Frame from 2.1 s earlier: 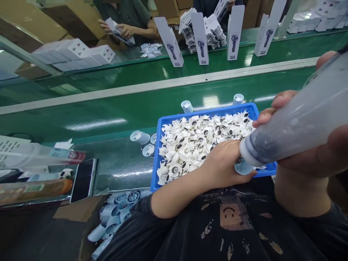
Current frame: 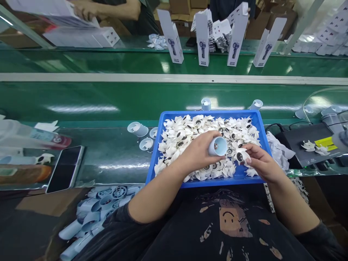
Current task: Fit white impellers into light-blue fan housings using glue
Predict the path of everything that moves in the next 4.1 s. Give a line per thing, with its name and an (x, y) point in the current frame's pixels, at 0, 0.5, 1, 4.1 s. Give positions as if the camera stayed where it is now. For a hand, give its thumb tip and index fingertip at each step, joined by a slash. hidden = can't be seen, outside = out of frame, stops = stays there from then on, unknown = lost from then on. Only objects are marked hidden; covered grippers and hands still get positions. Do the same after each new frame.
translucent glue bottle: (340, 134) (340, 134) (340, 134) (321, 126)
light-blue fan housing: (218, 146) (223, 155) (224, 156) (199, 105)
left hand: (224, 156)/(223, 139) (230, 161)/(235, 146) (231, 161)/(236, 143) (240, 176)/(239, 158)
right hand: (243, 157)/(238, 153) (229, 156)/(227, 152) (230, 158)/(226, 156) unknown

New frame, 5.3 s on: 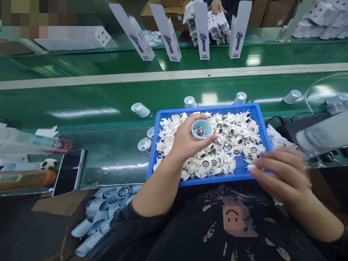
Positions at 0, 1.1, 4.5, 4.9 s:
translucent glue bottle: (325, 133) (325, 133) (322, 132) (344, 126)
light-blue fan housing: (202, 130) (222, 150) (113, 115) (113, 115)
light-blue fan housing: hidden hidden (202, 165) (248, 170)
left hand: (216, 136)/(207, 120) (229, 158)/(231, 141) (210, 175)/(204, 144) (254, 172)/(254, 165)
right hand: (249, 163)/(242, 158) (236, 149)/(232, 143) outside unknown

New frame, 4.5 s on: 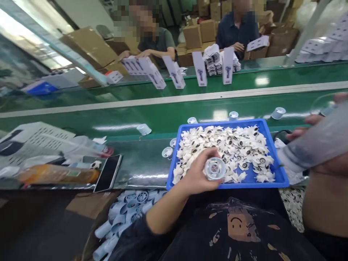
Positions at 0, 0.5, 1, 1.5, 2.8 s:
translucent glue bottle: (318, 141) (328, 134) (306, 128) (314, 144) (314, 144)
light-blue fan housing: (215, 170) (256, 177) (255, 174) (212, 138) (227, 162)
left hand: (221, 179)/(217, 151) (262, 179)/(262, 172) (258, 175)/(259, 163) (221, 147)/(213, 131) (233, 168)/(235, 157)
right hand: outside/(339, 96) (345, 144)/(314, 127) (333, 128)/(302, 117) unknown

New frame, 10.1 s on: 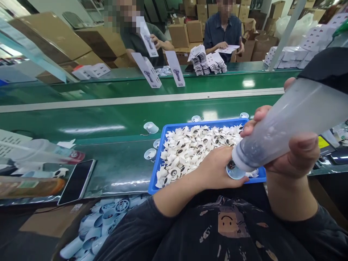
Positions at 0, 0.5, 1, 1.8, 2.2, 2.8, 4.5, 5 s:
translucent glue bottle: (294, 120) (277, 118) (283, 133) (283, 133) (283, 133) (283, 133) hidden hidden
light-blue fan housing: (235, 169) (239, 172) (204, 138) (208, 139) (218, 147) (223, 163) (141, 129) (141, 129)
left hand: (248, 178)/(244, 163) (246, 181)/(244, 164) (211, 141)/(205, 129) (212, 145)/(206, 131) (212, 156)/(218, 140) (223, 163)/(225, 153) (152, 197)/(150, 199) (157, 196)/(151, 196)
right hand: (291, 134)/(266, 114) (271, 129)/(261, 113) (241, 166)/(236, 157) (226, 163)/(224, 162) (224, 160)/(225, 156) (221, 158)/(218, 155) unknown

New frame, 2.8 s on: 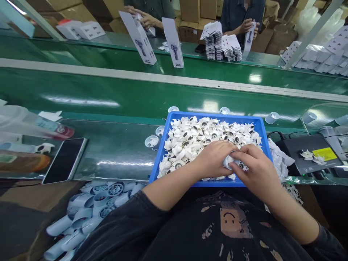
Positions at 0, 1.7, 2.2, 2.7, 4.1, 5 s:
translucent glue bottle: (340, 141) hidden hidden (337, 146) (312, 154) (312, 154)
light-blue fan housing: (229, 162) (141, 111) stops
light-blue fan housing: hidden hidden (145, 187) (173, 167) (196, 131) (205, 139)
left hand: (234, 164)/(237, 154) (148, 184)/(146, 186) (153, 184)/(147, 183) (180, 174)/(175, 148) (209, 136)/(200, 122) (214, 147)/(209, 130)

